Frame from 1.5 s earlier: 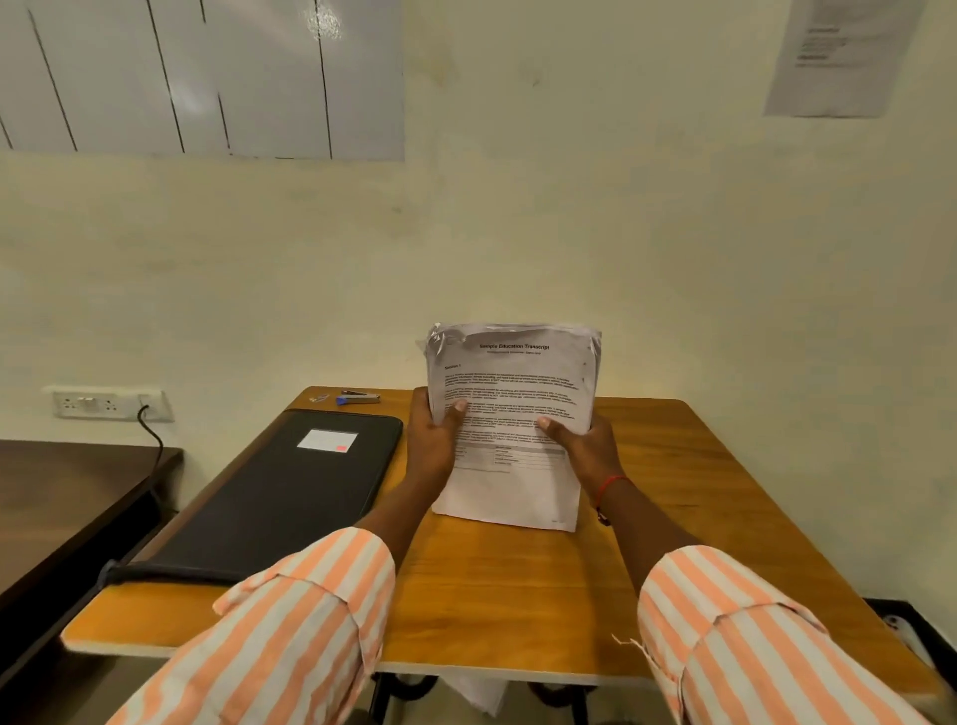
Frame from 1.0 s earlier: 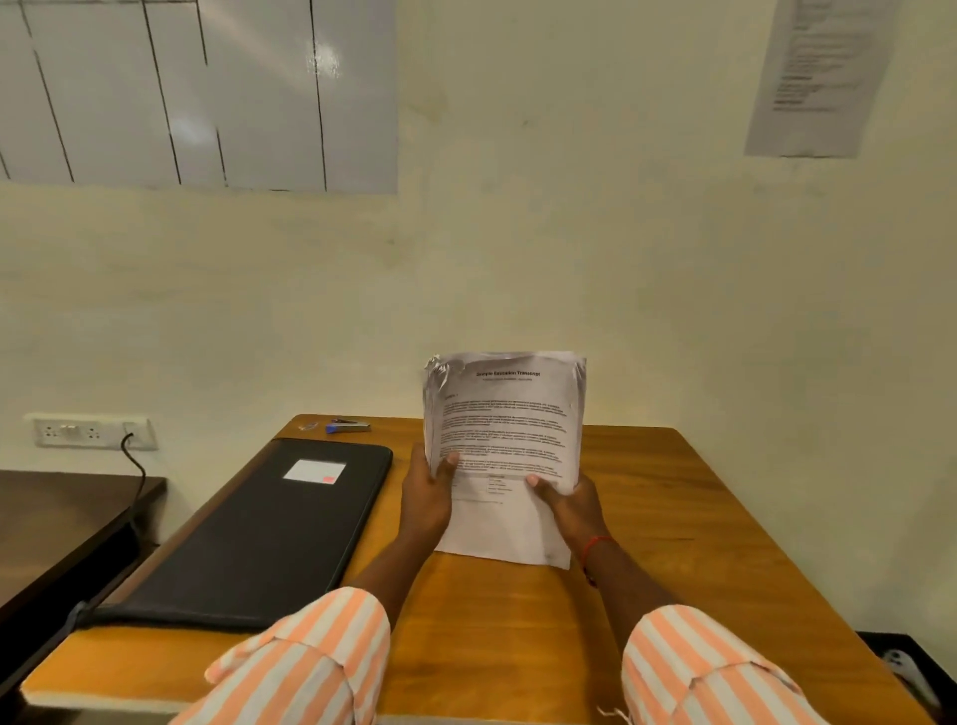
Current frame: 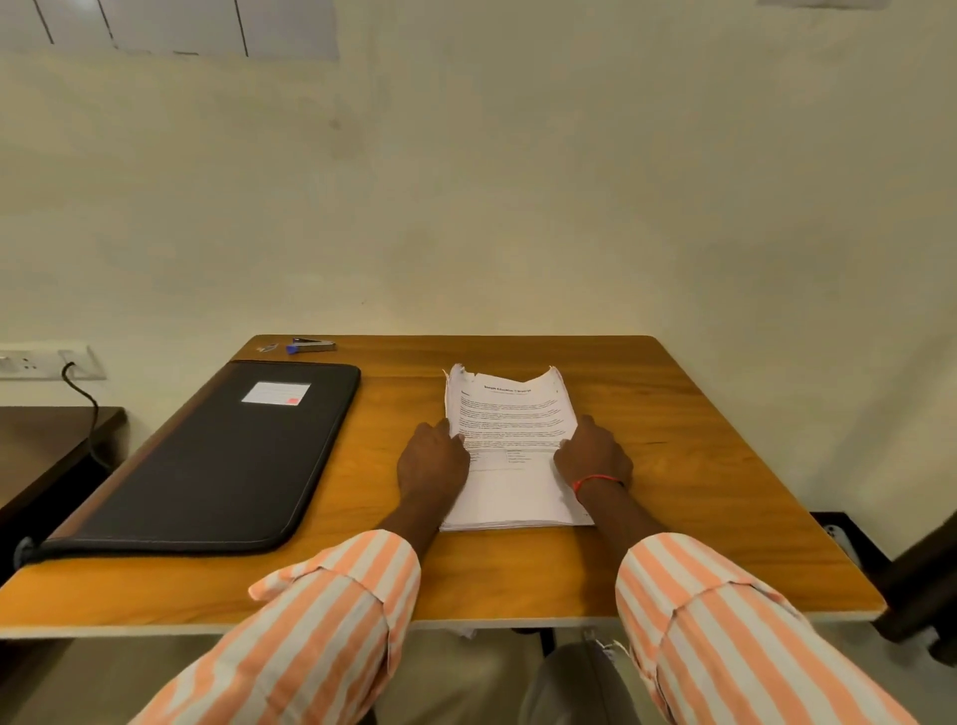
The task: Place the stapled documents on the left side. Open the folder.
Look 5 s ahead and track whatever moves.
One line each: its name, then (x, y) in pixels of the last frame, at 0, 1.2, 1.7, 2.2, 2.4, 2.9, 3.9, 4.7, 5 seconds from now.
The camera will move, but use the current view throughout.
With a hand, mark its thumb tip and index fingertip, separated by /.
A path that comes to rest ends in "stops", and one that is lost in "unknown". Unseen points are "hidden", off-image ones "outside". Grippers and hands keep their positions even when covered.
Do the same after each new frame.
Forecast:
black zippered folder: (220, 451) (220, 451) (220, 451) (220, 451) (246, 452) (288, 438) (346, 476) (358, 523) (366, 526)
stapled document set: (511, 445) (602, 451) (605, 447) (635, 434) stops
stack of printed papers: (511, 450) (602, 456) (605, 452) (632, 438) stops
left hand: (456, 430)/(444, 423) (563, 436)/(546, 426) (551, 426)/(532, 443) (343, 439)/(317, 423) (237, 450)/(202, 449) (221, 464)/(194, 460) (267, 456)/(246, 457) (289, 417)/(268, 403) (274, 402)/(265, 401)
right hand: (563, 442)/(575, 436) (635, 445)/(647, 427) (627, 437)/(641, 421) (410, 435)/(420, 417) (313, 453)/(333, 433) (346, 436)/(362, 416) (407, 439)/(433, 446) (317, 401)/(288, 392) (292, 397)/(274, 402)

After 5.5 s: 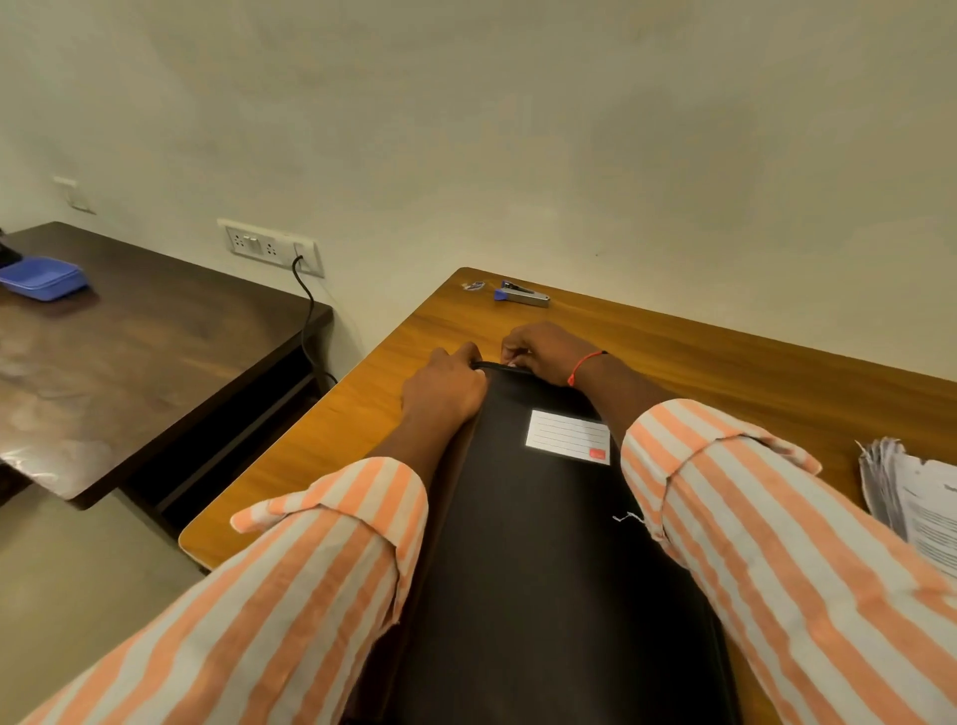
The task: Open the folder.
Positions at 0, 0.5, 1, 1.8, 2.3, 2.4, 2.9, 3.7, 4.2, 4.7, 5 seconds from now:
black zippered folder: (546, 538) (541, 537) (532, 530) (549, 534) (555, 526) (548, 524) (548, 516) (528, 522) (538, 522) (565, 501) (563, 516)
left hand: (478, 366)/(474, 357) (496, 356)/(490, 374) (474, 351)/(472, 372) (600, 362)/(575, 369) (630, 365)/(609, 381) (627, 362)/(604, 377) (683, 433)/(628, 395) (709, 522)/(660, 511) (714, 512)/(668, 521) (753, 527)/(703, 528) outside/(720, 591)
right hand: (518, 360)/(507, 366) (514, 356)/(503, 359) (590, 369)/(578, 374) (660, 382)/(647, 391) (688, 420)/(677, 425) (683, 434)/(674, 438) (702, 466)/(691, 481) (728, 505)/(709, 510) (736, 544)/(717, 550) (757, 568)/(735, 573) (755, 563)/(737, 561)

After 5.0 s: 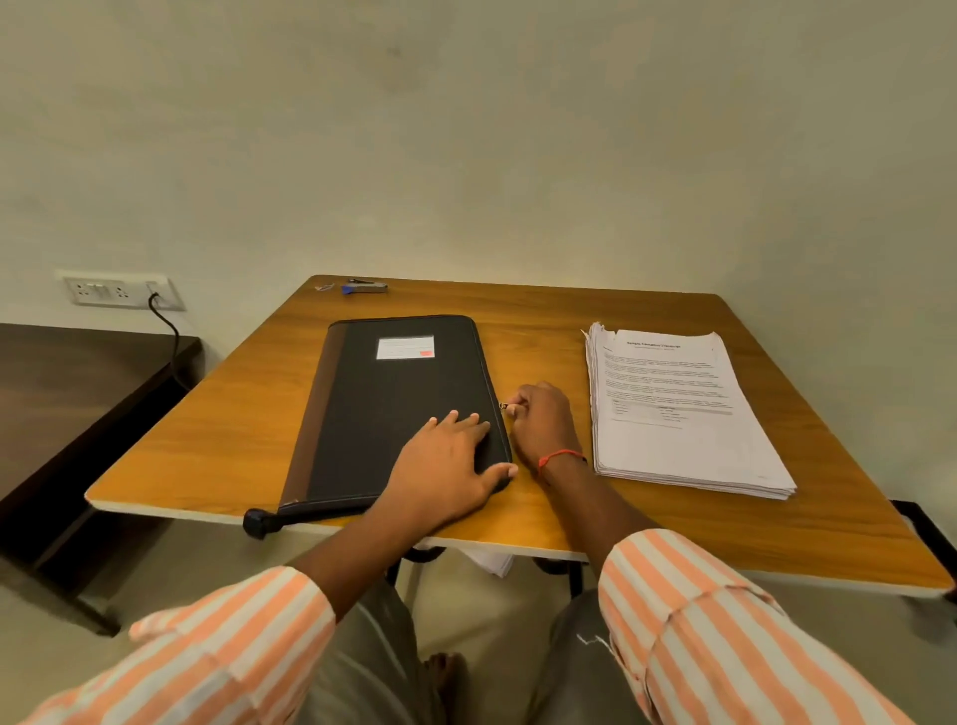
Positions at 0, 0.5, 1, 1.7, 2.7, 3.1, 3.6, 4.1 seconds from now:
black zippered folder: (393, 407) (400, 402) (411, 399) (418, 401) (373, 390) (347, 381) (370, 392) (388, 420)
left hand: (517, 464)/(490, 418) (507, 462)/(501, 442) (495, 465)/(496, 434) (489, 469)/(494, 438) (287, 421)/(296, 407) (198, 398)/(235, 428) (283, 435)/(223, 399) (388, 432)/(388, 406)
right hand: (517, 405)/(509, 408) (527, 441)/(520, 447) (526, 457)/(519, 462) (417, 498)/(416, 507) (446, 456)/(458, 459) (415, 483)/(437, 500) (404, 469)/(410, 432) (338, 507)/(375, 470)

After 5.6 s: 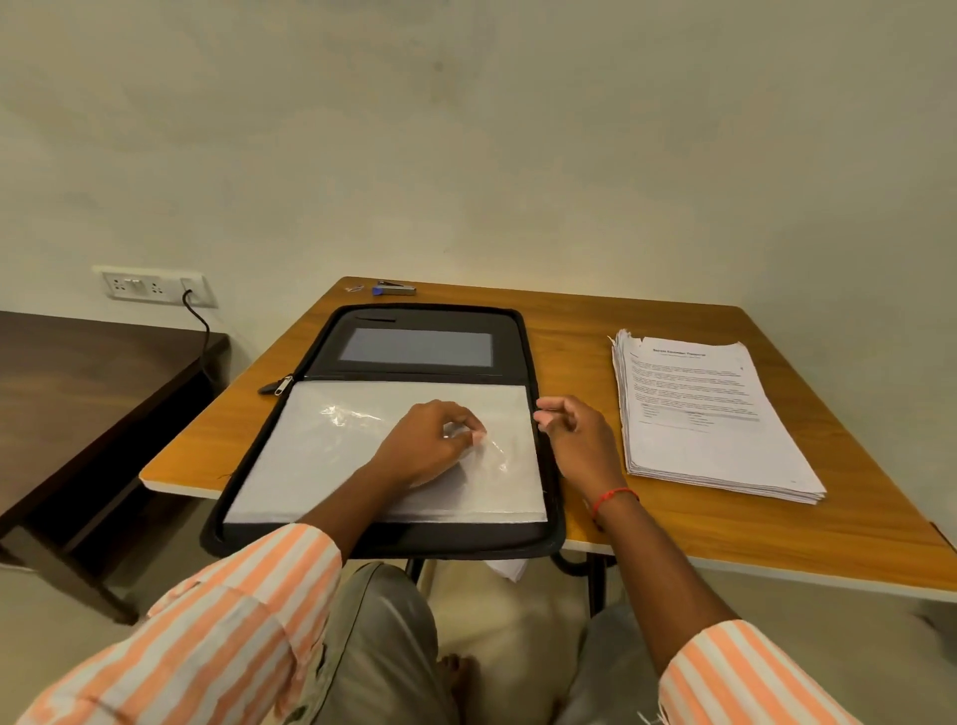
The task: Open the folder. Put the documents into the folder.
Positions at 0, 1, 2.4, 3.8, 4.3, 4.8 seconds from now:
stapled document set: (706, 408) (706, 408) (684, 403) (684, 390) (636, 390) (567, 280)
left hand: (480, 426)/(483, 433) (541, 395)/(509, 410) (615, 350)/(607, 354) (625, 327)/(626, 329) (606, 324)/(608, 325) (479, 254)/(468, 248)
right hand: (546, 411)/(538, 402) (633, 360)/(647, 336) (628, 330)/(626, 329) (666, 307)/(675, 314) (645, 314)/(643, 317) (645, 245)/(640, 247)

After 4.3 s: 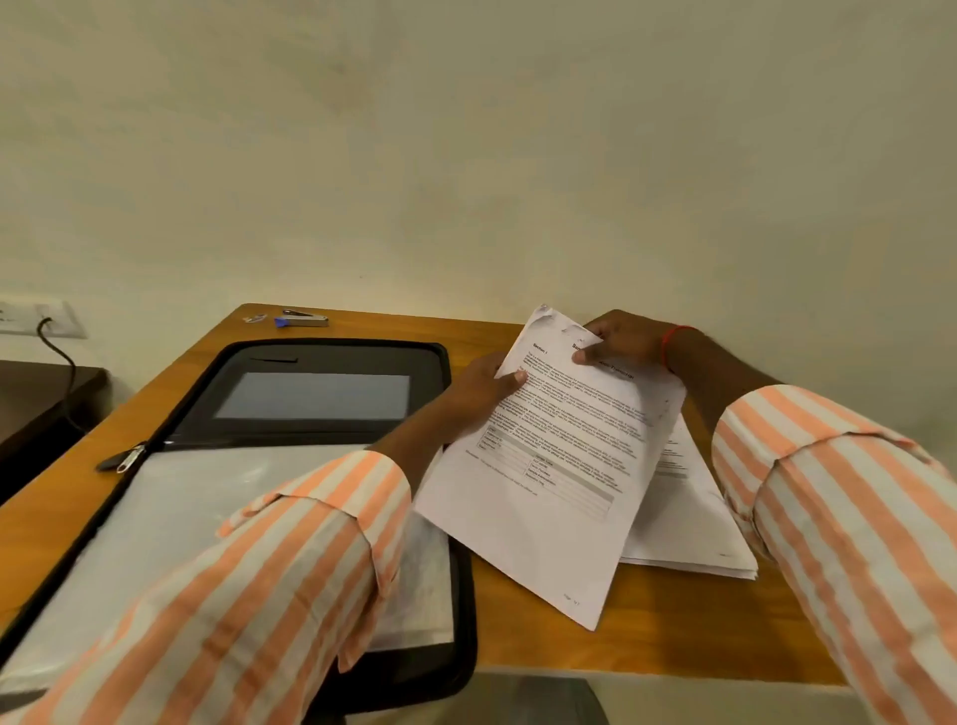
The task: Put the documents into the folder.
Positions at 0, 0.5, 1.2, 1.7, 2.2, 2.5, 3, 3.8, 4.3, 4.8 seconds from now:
stapled document set: (561, 456) (477, 335) (441, 376) (577, 414) (597, 436) (599, 460) (574, 482) (567, 498) (550, 491) (552, 486)
left hand: (529, 374)/(532, 374) (369, 299)/(359, 289) (338, 360)/(298, 354) (457, 499)/(413, 502) (416, 482)/(403, 483) (416, 490)/(408, 495) (427, 482)/(418, 489) (429, 462)/(418, 461) (417, 436)/(422, 449) (420, 424)/(429, 440)
right hand: (573, 359)/(572, 361) (568, 288)/(563, 288) (506, 397)/(516, 380) (627, 472)/(630, 442) (653, 503)/(654, 473) (674, 535)/(673, 509) (659, 548)/(653, 511) (660, 523)/(651, 492) (664, 533)/(649, 498) (656, 522)/(646, 504)

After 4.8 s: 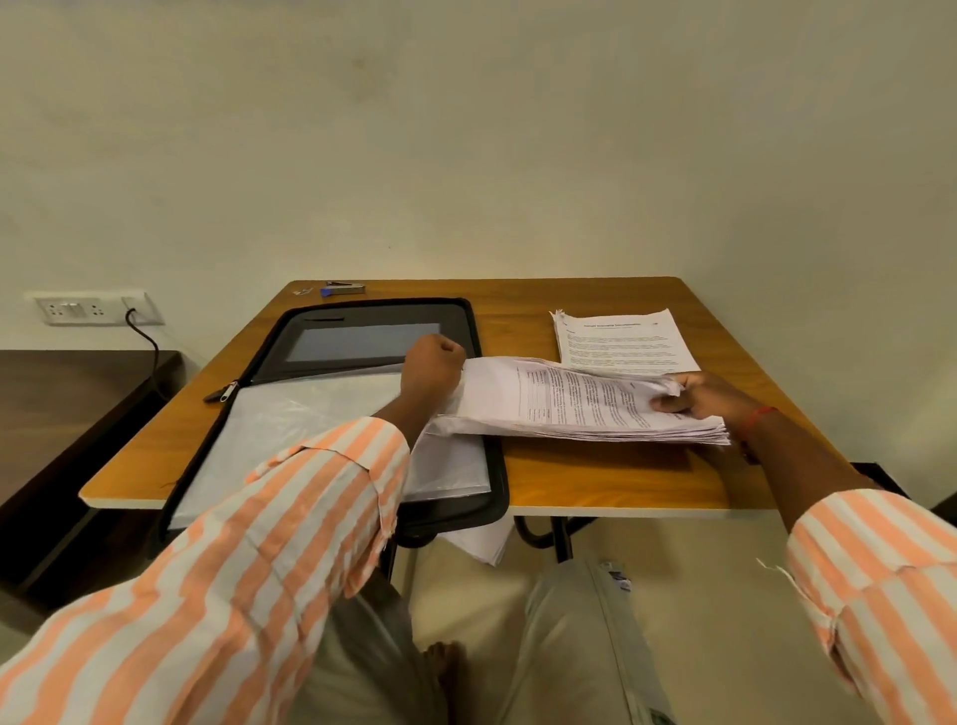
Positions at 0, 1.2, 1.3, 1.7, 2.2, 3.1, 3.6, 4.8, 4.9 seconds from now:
black zippered folder: (347, 404) (349, 399) (348, 402) (346, 402) (346, 403) (346, 402) (351, 401) (390, 413) (390, 411)
stapled document set: (568, 401) (511, 419) (506, 413) (456, 422) (402, 425) (348, 429) (337, 433) (403, 449) (404, 446)
left hand: (453, 350)/(461, 363) (468, 391)/(457, 396) (467, 388)/(458, 397) (466, 388)/(465, 403) (463, 384)/(463, 403) (456, 379)/(465, 394) (438, 391)/(451, 393) (443, 499)/(440, 432) (442, 492)/(438, 434)
right hand: (653, 408)/(645, 397) (590, 385)/(589, 397) (583, 384)/(586, 400) (536, 385)/(534, 397) (519, 381)/(516, 392) (473, 388)/(461, 390) (453, 386)/(454, 393) (514, 360)/(517, 374) (514, 361)/(516, 377)

